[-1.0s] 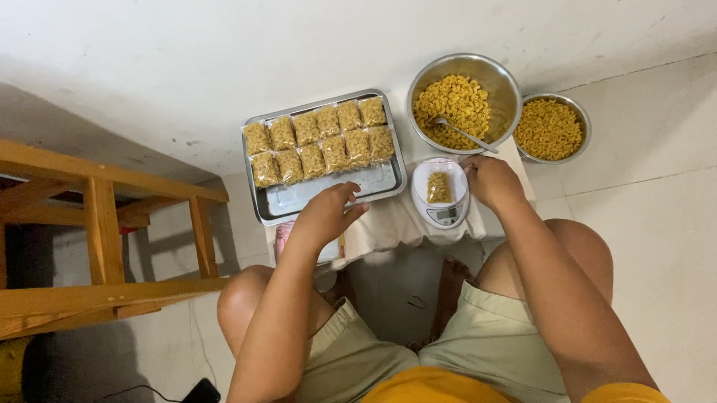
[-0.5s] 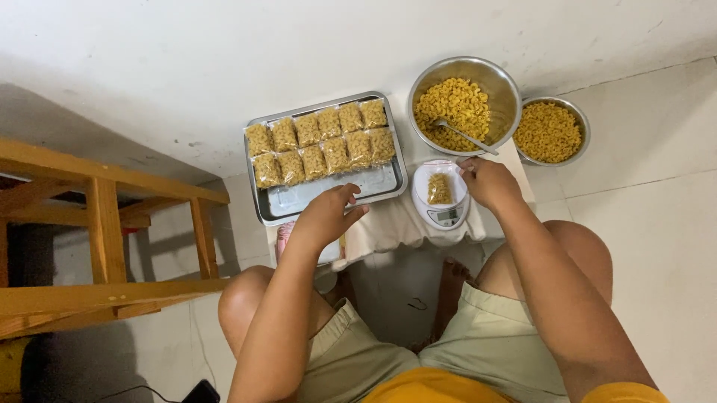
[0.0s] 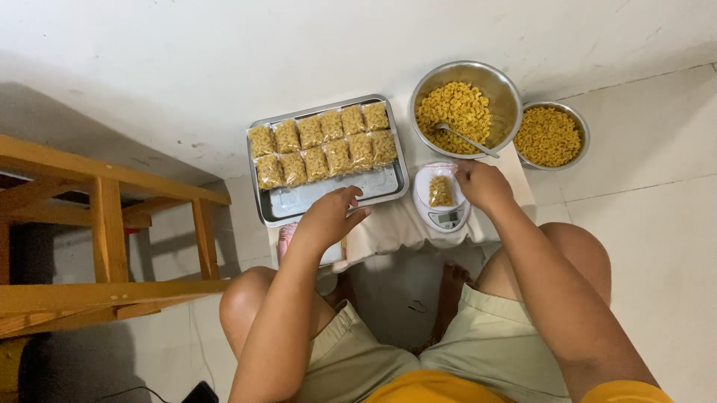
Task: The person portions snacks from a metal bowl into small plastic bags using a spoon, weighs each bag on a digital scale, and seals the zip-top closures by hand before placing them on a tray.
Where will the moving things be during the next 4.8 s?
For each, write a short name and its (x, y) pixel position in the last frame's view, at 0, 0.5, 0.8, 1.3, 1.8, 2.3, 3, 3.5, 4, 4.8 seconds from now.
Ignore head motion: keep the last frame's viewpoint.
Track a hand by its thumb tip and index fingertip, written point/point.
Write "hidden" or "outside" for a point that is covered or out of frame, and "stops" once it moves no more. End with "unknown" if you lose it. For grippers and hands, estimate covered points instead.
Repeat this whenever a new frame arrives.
small zip-top bag of yellow snacks: (440, 189) (419, 191) (396, 195) (381, 191) (382, 191) (381, 189) (378, 185) (381, 185) (382, 188) (383, 190)
left hand: (363, 213)/(359, 197) (383, 215)/(378, 184) (400, 195)/(394, 189) (380, 182)/(381, 175) (381, 181)/(382, 179) (367, 176)/(375, 172) (362, 175)/(370, 169) (376, 176)/(379, 171) (381, 180)/(380, 174) (381, 182)/(379, 173)
right hand: (461, 171)/(458, 166) (435, 192)/(430, 188) (410, 179)/(408, 175) (388, 185)/(386, 167) (392, 181)/(390, 169) (392, 173)/(389, 171) (392, 171)/(390, 169) (393, 175)/(390, 172) (389, 180)/(386, 178) (393, 180)/(392, 173)

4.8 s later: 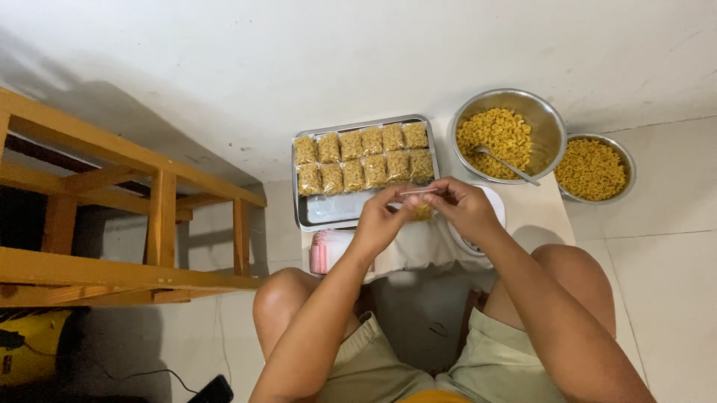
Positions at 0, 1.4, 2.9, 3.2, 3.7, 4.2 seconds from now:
small zip-top bag of yellow snacks: (419, 207) (419, 204) (418, 214) (418, 213) (416, 207) (352, 168)
left hand: (419, 198)/(417, 190) (429, 203)/(419, 207) (403, 196)/(408, 202) (403, 195)/(407, 204) (408, 200)/(406, 198) (347, 161)/(345, 159)
right hand: (430, 198)/(429, 191) (427, 203)/(429, 181) (434, 190)/(428, 198) (430, 199)/(425, 186) (422, 203)/(421, 179) (420, 231)/(414, 207)

